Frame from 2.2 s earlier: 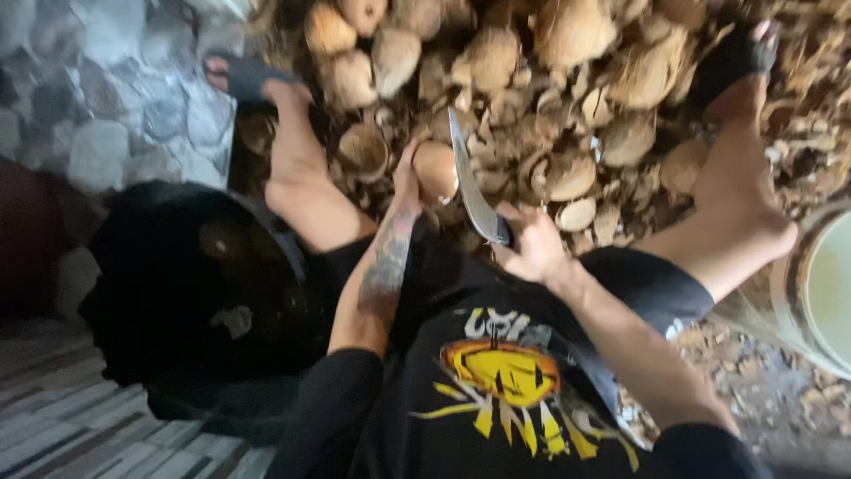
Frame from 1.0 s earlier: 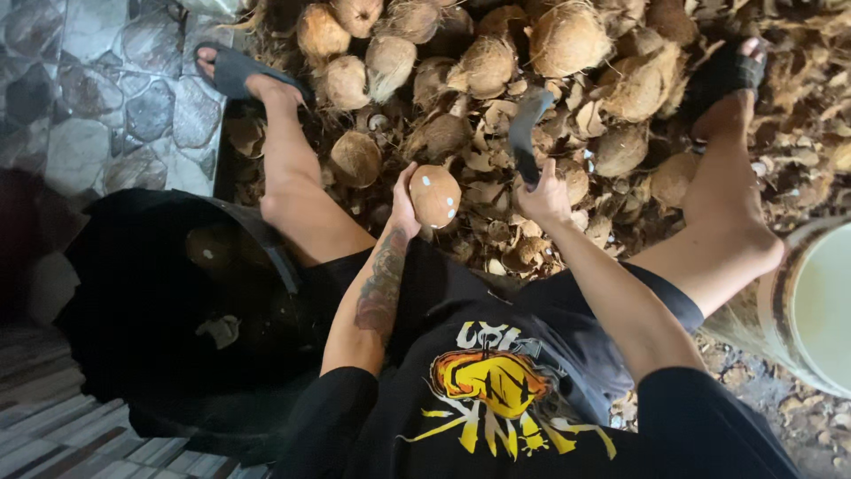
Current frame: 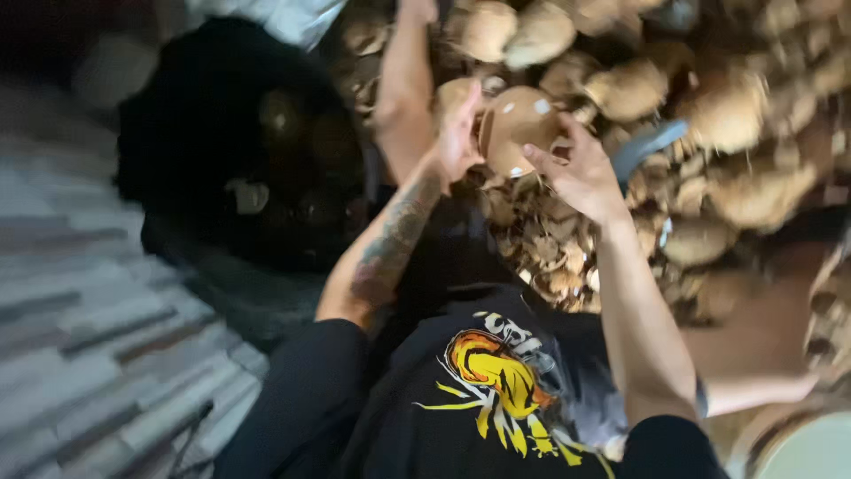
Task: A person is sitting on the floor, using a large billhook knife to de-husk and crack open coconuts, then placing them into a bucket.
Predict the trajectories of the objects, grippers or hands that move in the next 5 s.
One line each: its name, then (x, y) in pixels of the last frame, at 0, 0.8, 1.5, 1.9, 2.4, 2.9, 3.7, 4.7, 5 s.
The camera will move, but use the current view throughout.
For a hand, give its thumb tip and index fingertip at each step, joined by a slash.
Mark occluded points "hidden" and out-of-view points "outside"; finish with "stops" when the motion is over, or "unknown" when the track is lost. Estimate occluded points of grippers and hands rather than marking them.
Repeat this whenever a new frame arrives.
billhook knife: (636, 153) (636, 153) (636, 153) (636, 153) (636, 153) (636, 153) (632, 157) (551, 247) (678, 275)
smooth shelled coconut: (519, 130) (202, 149) (203, 155) (269, 163) stops
fibrous brown coconut: (453, 98) (453, 98) (453, 98) (453, 98) (453, 98) (465, 106) (527, 63) (520, 165) (522, 166)
left hand: (478, 92)/(514, 106) (193, 156)/(221, 150) (214, 148)/(227, 151) (218, 156)/(225, 153) outside (491, 111)/(472, 91) (495, 47)/(523, 46) (510, 144)/(525, 147) (509, 139)/(527, 142)
right hand: (526, 151)/(558, 121) (269, 132)/(265, 127) (289, 111)/(295, 114) (270, 104)/(271, 105) (523, 14)/(518, 13) (630, 212)/(633, 213) (594, 231)/(606, 222) (531, 290)/(531, 307) (558, 309)/(561, 323)

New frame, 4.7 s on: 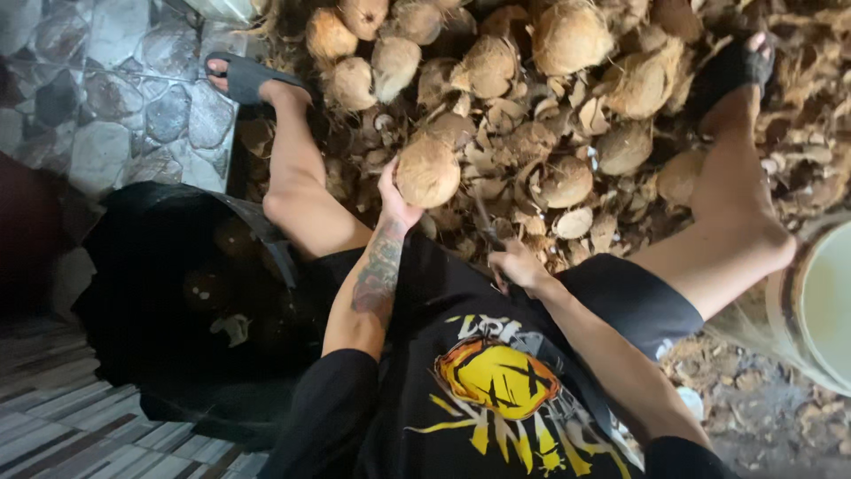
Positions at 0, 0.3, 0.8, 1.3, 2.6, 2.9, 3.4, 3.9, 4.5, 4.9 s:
billhook knife: (487, 224) (568, 190) (533, 188) (505, 214) (504, 220) (487, 222) (617, 342) (631, 240) (671, 264) (501, 180)
fibrous brown coconut: (427, 172) (430, 171) (425, 163) (436, 177) (442, 181) (436, 181) (429, 177) (430, 181) (435, 182) (433, 166)
left hand: (404, 161)/(421, 156) (401, 157)/(421, 151) (385, 152)/(428, 145) (403, 159)/(426, 154) (426, 169)/(440, 160) (417, 168)/(426, 157) (400, 161)/(429, 155) (400, 159)/(427, 163) (414, 160)/(436, 163) (404, 157)/(425, 155)
right hand: (492, 270)/(502, 284) (497, 274)/(506, 285) (512, 246)/(517, 277) (505, 264)/(509, 289) (490, 273)/(499, 285) (490, 268)/(504, 289) (505, 273)/(505, 277) (511, 257)/(509, 264) (494, 251)/(492, 252) (508, 250)/(518, 262)

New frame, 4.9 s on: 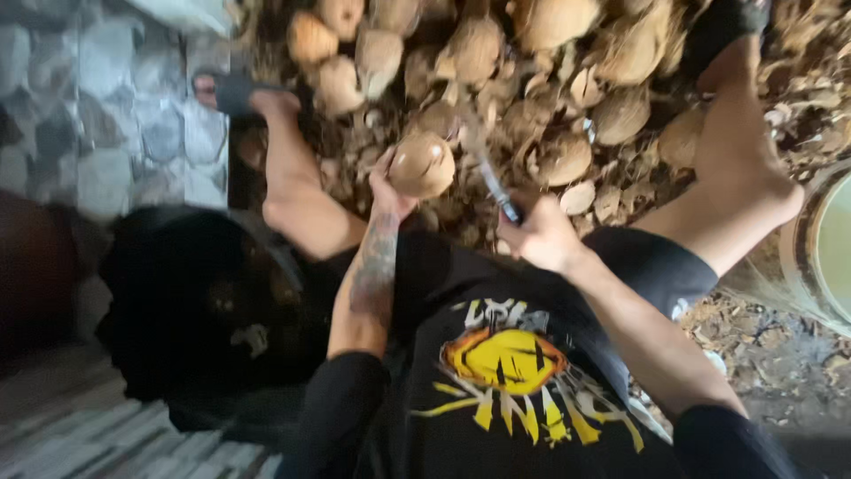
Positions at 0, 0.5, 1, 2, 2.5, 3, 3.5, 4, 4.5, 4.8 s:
billhook knife: (489, 173) (488, 201) (479, 205) (505, 181) (475, 211) (608, 328) (634, 214) (478, 202) (493, 186) (626, 183)
fibrous brown coconut: (422, 165) (417, 181) (434, 179) (433, 172) (426, 175) (429, 181) (426, 182) (434, 166) (438, 175) (432, 170)
right hand: (503, 241)/(515, 252) (506, 252)/(517, 268) (492, 263)/(507, 278) (499, 245)/(505, 252) (487, 255)/(496, 259) (507, 259)/(510, 252) (524, 248)/(522, 254) (497, 275)/(507, 277) (506, 250)/(516, 261) (523, 262)/(522, 270)

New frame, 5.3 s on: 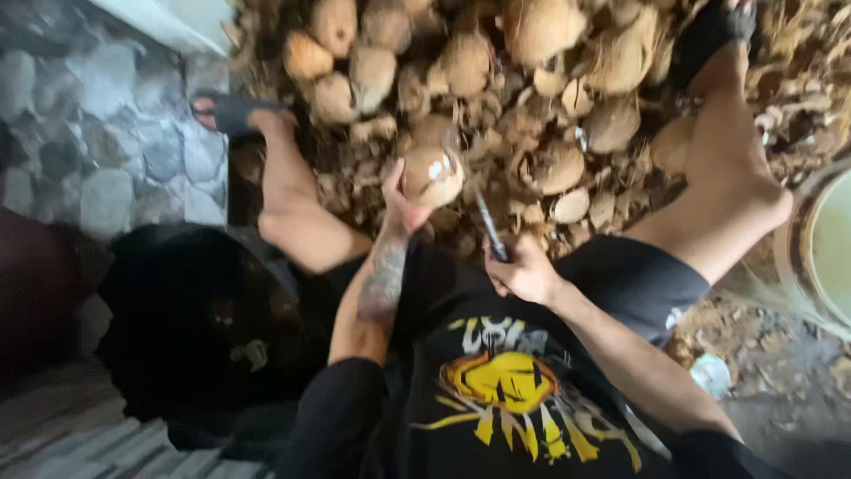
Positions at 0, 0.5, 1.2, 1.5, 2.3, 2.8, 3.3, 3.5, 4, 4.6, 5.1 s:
billhook knife: (488, 224) (478, 203) (491, 214) (575, 282) (497, 241) (484, 214) (519, 250) (511, 228) (503, 238) (511, 240) (488, 213)
left hand: (414, 161)/(431, 164) (406, 163)/(426, 164) (404, 159)/(423, 166) (410, 164)/(429, 168) (398, 163)/(408, 157) (402, 165)/(420, 168) (412, 173)/(419, 162) (399, 169)/(405, 161) (414, 155)/(425, 150) (413, 162)/(425, 152) (419, 162)/(429, 160)
right hand: (487, 275)/(495, 293) (496, 273)/(509, 286) (505, 263)/(515, 270) (504, 261)/(505, 265) (492, 266)/(513, 291) (500, 265)/(505, 261) (499, 269)/(496, 275) (504, 261)/(510, 278) (501, 274)/(508, 296) (502, 272)/(506, 289) (504, 266)/(507, 276)

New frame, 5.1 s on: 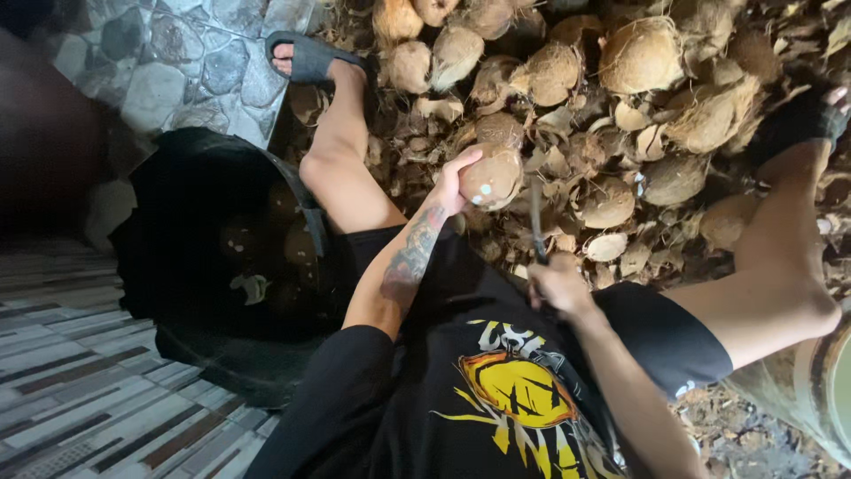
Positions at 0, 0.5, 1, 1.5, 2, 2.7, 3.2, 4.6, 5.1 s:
billhook knife: (537, 224) (546, 239) (618, 245) (655, 214) (597, 224) (580, 302) (534, 230) (633, 217) (589, 222)
left hand: (485, 153)/(491, 154) (479, 155)/(487, 151) (480, 156)/(485, 153) (477, 151)/(484, 146) (471, 145)/(483, 146) (479, 147)/(491, 163) (468, 149)/(477, 151) (471, 146)/(486, 152) (459, 145)/(479, 151)
right hand: (536, 280)/(536, 290) (535, 277)/(532, 283) (542, 278)/(538, 284) (550, 278)/(548, 292) (548, 276)/(548, 281) (548, 276)/(549, 279) (511, 304)/(520, 322) (576, 244)/(581, 247) (552, 255)/(551, 263)

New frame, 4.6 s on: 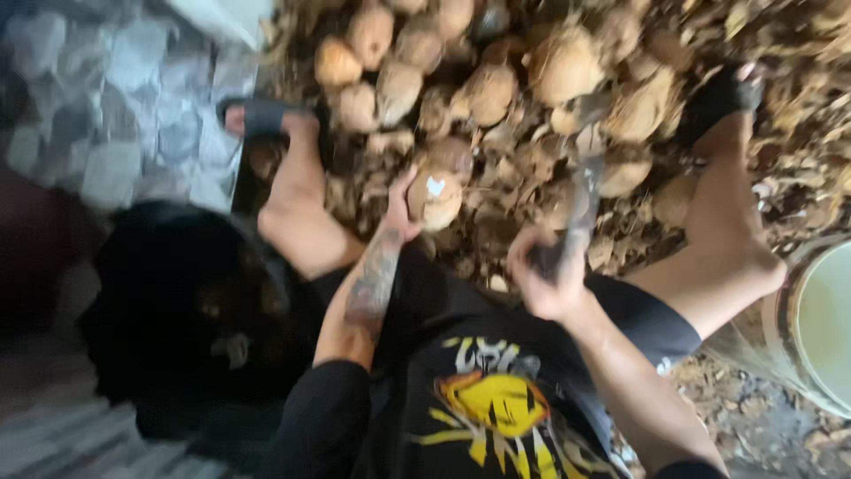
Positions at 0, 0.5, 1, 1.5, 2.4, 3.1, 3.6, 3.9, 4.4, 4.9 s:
billhook knife: (580, 206) (540, 218) (534, 203) (486, 220) (493, 224) (521, 242) (543, 209) (503, 229) (480, 219) (481, 234)
fibrous brown coconut: (433, 198) (432, 187) (433, 177) (441, 200) (437, 190) (436, 205) (443, 198) (438, 197) (437, 196) (433, 202)
left hand: (422, 164)/(439, 168) (412, 165)/(433, 168) (405, 162)/(430, 161) (423, 169)/(440, 169) (417, 159)/(432, 172) (407, 154)/(428, 156) (426, 168)/(445, 174) (432, 178)/(447, 183) (412, 166)/(433, 173) (419, 171)/(442, 179)
right hand: (533, 241)/(539, 243) (512, 254)/(512, 263) (516, 245)/(516, 238) (485, 267)/(497, 288) (502, 271)/(510, 276) (511, 268)/(514, 280) (508, 279)/(509, 288) (503, 281)/(508, 287) (513, 277)/(515, 278) (505, 279)/(512, 284)

